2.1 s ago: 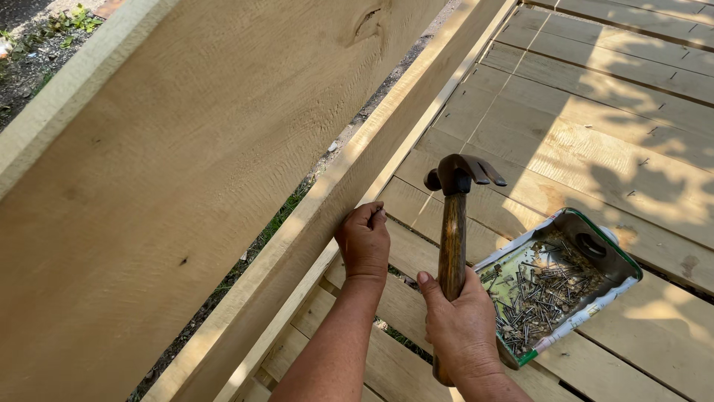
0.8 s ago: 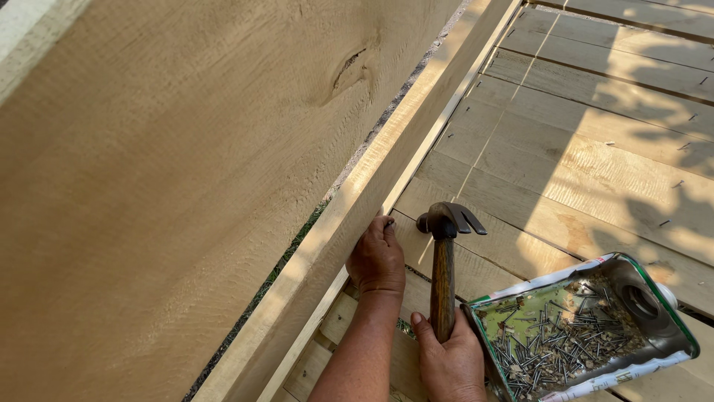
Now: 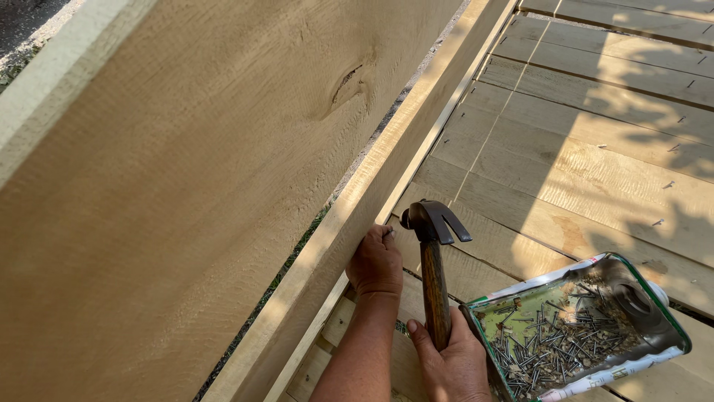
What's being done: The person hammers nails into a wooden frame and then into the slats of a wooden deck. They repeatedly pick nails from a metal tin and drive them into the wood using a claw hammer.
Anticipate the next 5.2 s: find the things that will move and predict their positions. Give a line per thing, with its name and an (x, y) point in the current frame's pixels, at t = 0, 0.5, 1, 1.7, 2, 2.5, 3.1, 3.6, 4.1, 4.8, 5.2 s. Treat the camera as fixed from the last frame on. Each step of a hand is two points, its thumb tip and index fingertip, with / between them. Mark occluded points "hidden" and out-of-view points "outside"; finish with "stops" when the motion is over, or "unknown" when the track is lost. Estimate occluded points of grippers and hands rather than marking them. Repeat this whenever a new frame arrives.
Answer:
claw hammer with wooden handle: (432, 261) (424, 262) (418, 259) (412, 264) (415, 266) (426, 253) (424, 252) (419, 251) (416, 255) (562, 284) (593, 313)
left hand: (390, 229)/(387, 229) (391, 230)/(387, 233) (390, 229)/(388, 232) (384, 258)/(383, 250) (385, 255)/(385, 246) (386, 255)/(387, 247) (385, 250)/(388, 245) (384, 252)/(390, 238) (382, 261)/(387, 242) (522, 328)/(518, 308) (521, 327)/(521, 316)
right hand: (408, 319)/(430, 322) (406, 320)/(426, 322) (410, 320)/(430, 322) (406, 325)/(427, 332) (404, 320)/(426, 325) (409, 308)/(431, 310) (412, 309)/(435, 307) (412, 309)/(436, 313) (409, 313)/(432, 315) (527, 344)/(537, 342) (559, 379)/(570, 372)

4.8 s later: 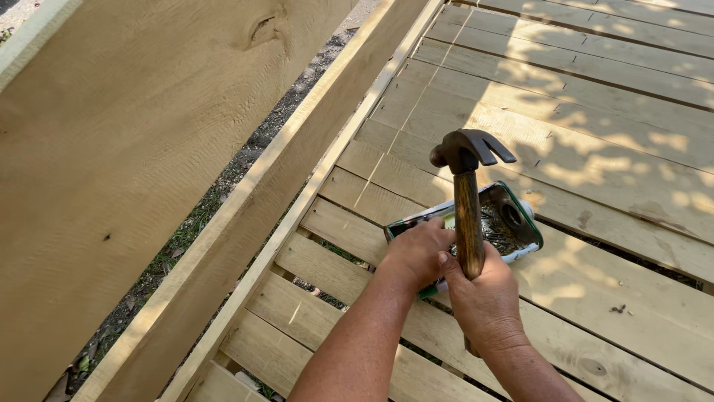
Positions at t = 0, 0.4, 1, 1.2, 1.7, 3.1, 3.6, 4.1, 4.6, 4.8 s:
claw hammer with wooden handle: (466, 207) (488, 226) (510, 226) (506, 225) (503, 223) (419, 151) (423, 149) (404, 160) (397, 171) (383, 195)
left hand: (447, 256)/(446, 241) (449, 256)/(450, 249) (441, 243)/(453, 235) (445, 244)/(453, 241) (440, 242)/(449, 235) (353, 183)/(353, 181) (354, 168)/(355, 165) (350, 165)/(351, 165) (354, 167)/(353, 167) (356, 168)/(354, 168)
right hand: (440, 255)/(451, 256) (462, 277)/(475, 276) (476, 274)/(490, 283) (474, 269)/(489, 278) (469, 266)/(487, 278) (389, 191)/(401, 206) (396, 184)/(405, 198) (371, 189)/(378, 206) (365, 204)/(376, 217) (355, 232)/(371, 236)

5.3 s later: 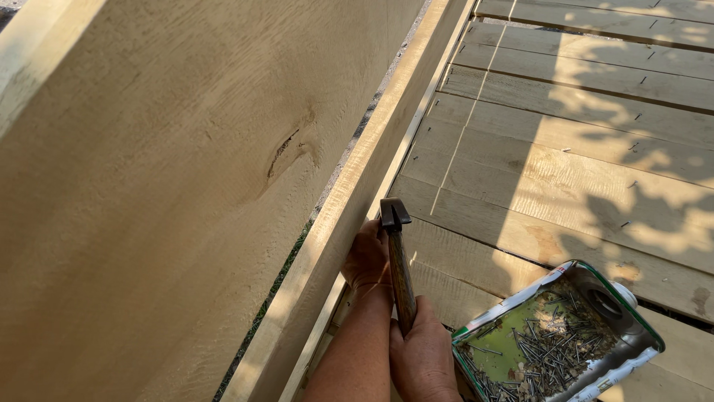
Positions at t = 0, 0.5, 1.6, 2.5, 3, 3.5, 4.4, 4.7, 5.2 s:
claw hammer with wooden handle: (398, 261) (406, 259) (408, 255) (404, 254) (402, 258) (511, 210) outside outside (675, 315)
open metal tin of nails: (556, 337) (556, 337) (556, 337) (556, 337) (556, 337) (556, 337) (556, 337) (556, 337) (519, 363)
left hand: (385, 227)/(381, 225) (384, 225)/(381, 224) (387, 248)/(384, 235) (385, 245)/(386, 231) (382, 242)/(384, 230) (452, 261)/(447, 254) (496, 327)/(502, 325) (479, 320)/(484, 319) (447, 322)/(446, 316)
right hand: (394, 322)/(406, 319) (394, 320)/(407, 315) (394, 316)/(407, 317) (396, 315)/(409, 311) (394, 318)/(404, 312) (470, 271)/(483, 281) (691, 344)/(697, 346) (709, 356)/outside (626, 393)/(635, 377)

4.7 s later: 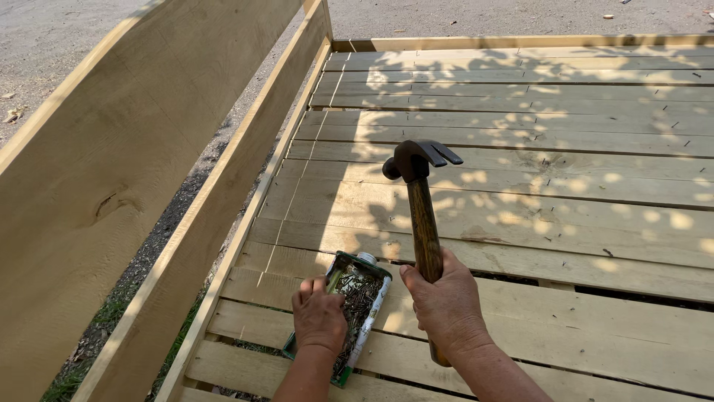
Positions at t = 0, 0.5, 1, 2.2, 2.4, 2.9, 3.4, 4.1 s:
claw hammer with wooden handle: (422, 214) (397, 252) (387, 280) (526, 328) (527, 327) (522, 328) (516, 324) (395, 279)
open metal tin of nails: (348, 313) (348, 317) (344, 313) (483, 314) (483, 314) (495, 308) stops
small steel nail: hidden hidden hidden hidden hidden hidden (479, 365) (361, 273)
left hand: (338, 304)/(344, 304) (325, 316)/(325, 313) (326, 309)/(326, 308) (482, 338)/(486, 331) (467, 341)/(475, 329) (465, 329)/(480, 338) (471, 333)/(477, 332) (355, 270)/(356, 268)
right hand: (400, 265)/(413, 272) (379, 304)/(394, 297) (370, 337)/(382, 329) (502, 380)/(514, 374) (502, 381)/(515, 378) (497, 376)/(509, 375) (491, 374)/(501, 371) (373, 331)/(385, 334)

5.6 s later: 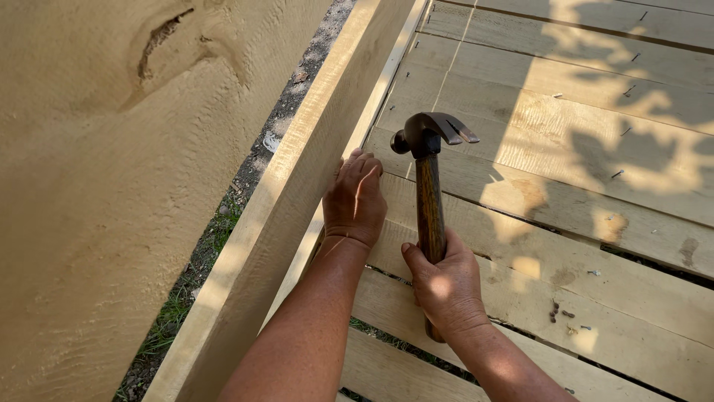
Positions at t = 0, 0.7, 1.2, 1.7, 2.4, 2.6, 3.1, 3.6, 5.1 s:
claw hammer with wooden handle: (428, 192) (434, 179) (440, 186) (427, 187) (428, 187) (427, 186) (420, 187) (398, 186) (413, 183)
small steel nail: hidden (368, 169) (360, 184) (349, 156) (355, 154) (360, 154) (366, 156) hidden hidden
left hand: (375, 172)/(379, 168) (369, 168)/(368, 164) (363, 184)/(363, 181) (352, 156)/(354, 153) (356, 154)/(358, 155) (362, 155)/(361, 154) (369, 156)/(366, 155) (368, 157)/(367, 157) (374, 191)/(371, 173)
right hand: (403, 243)/(415, 248) (408, 228)/(419, 229) (407, 231)/(417, 236) (400, 232)/(407, 231) (400, 233)/(409, 231) (399, 231)/(410, 232) (398, 236)/(411, 238) (395, 245)/(411, 248) (404, 241)/(416, 244)

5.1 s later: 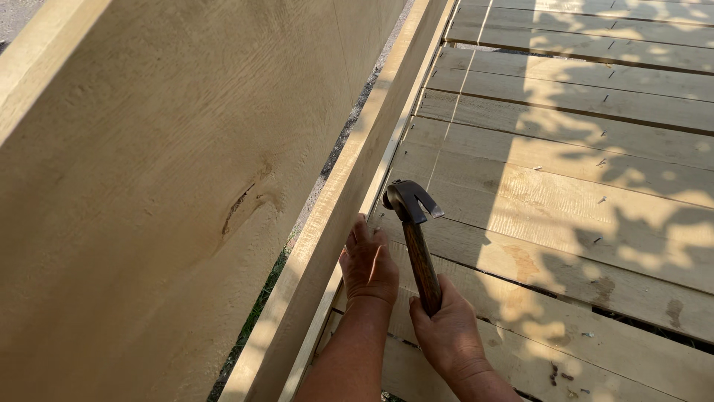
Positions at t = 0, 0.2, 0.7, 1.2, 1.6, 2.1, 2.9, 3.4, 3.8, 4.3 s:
left hand: (381, 249)/(378, 232) (381, 250)/(377, 230) (379, 247)/(380, 228) (383, 220)/(380, 213) (384, 220)/(378, 215) (375, 211)/(370, 210) (383, 212)/(378, 213) (384, 210)/(379, 215) (382, 210)/(380, 214) (392, 246)/(372, 222)
right hand: (410, 299)/(422, 300) (410, 293)/(422, 296) (417, 299)/(429, 300) (421, 311)/(430, 311) (420, 309)/(428, 311) (420, 311)/(426, 313) (422, 310)/(431, 316) (417, 291)/(432, 292) (420, 293)/(433, 294) (425, 298)/(439, 292)

